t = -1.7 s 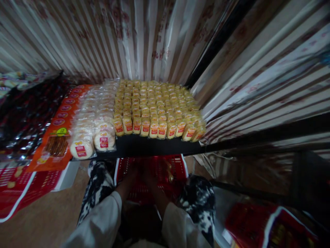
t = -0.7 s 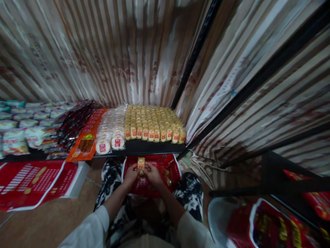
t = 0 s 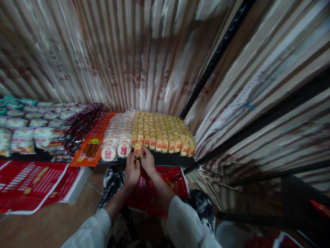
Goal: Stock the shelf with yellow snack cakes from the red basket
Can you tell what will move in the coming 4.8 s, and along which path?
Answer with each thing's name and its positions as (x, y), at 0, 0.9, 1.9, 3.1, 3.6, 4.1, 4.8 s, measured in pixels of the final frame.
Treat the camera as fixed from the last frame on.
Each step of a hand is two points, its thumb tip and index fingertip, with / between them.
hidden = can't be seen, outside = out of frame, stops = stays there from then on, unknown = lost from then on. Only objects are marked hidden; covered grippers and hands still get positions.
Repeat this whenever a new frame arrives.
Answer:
yellow snack cake: hidden hidden hidden hidden (139, 181) (143, 179) (144, 150)
left hand: (137, 161)/(137, 153) (135, 156)/(136, 150) (137, 168)/(142, 167) unknown
right hand: (140, 153)/(140, 148) (139, 150)/(137, 145) (145, 169)/(140, 166) unknown

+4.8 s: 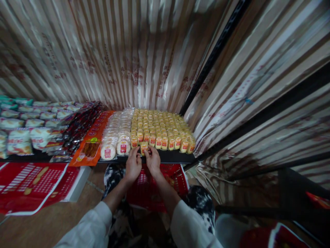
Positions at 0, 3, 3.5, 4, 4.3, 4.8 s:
yellow snack cake: (144, 148) (141, 142) stops
yellow snack cake: hidden hidden hidden (150, 180) (149, 178) (145, 171)
right hand: (146, 150)/(146, 147) (156, 180)/(158, 177) unknown

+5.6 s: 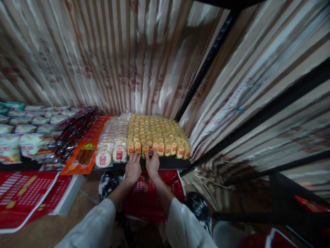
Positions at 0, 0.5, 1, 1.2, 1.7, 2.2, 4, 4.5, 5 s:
left hand: (137, 163)/(142, 155) (137, 165)/(141, 157) (137, 164)/(141, 157) (137, 164)/(141, 156) (136, 164)/(140, 155) (137, 164)/(143, 156) (149, 204)/(152, 205) unknown

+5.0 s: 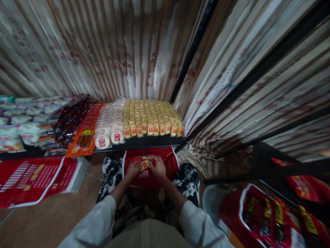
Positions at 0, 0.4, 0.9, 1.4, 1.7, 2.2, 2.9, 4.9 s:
yellow snack cake: (144, 165) (144, 162) (150, 136) (146, 131) stops
right hand: (150, 162)/(149, 160) (145, 162)/(143, 158) (152, 138)/(152, 137) (148, 132)/(150, 132) (148, 132)/(149, 133) (148, 132)/(149, 133) (147, 131)/(147, 133) (150, 167)/(147, 163)

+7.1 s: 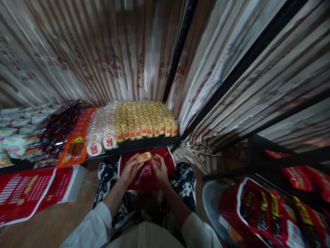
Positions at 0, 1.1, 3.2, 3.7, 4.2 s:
yellow snack cake: (144, 157) (149, 138) (146, 134) stops
left hand: (139, 161)/(138, 155) (145, 142)/(145, 137) unknown
right hand: (153, 161)/(153, 156) (149, 142)/(151, 137) unknown

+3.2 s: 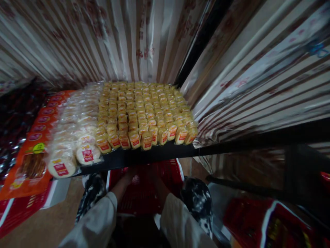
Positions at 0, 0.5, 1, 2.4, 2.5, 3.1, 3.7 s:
yellow snack cake: hidden hidden hidden (171, 156) (173, 152) (174, 139) (174, 137)

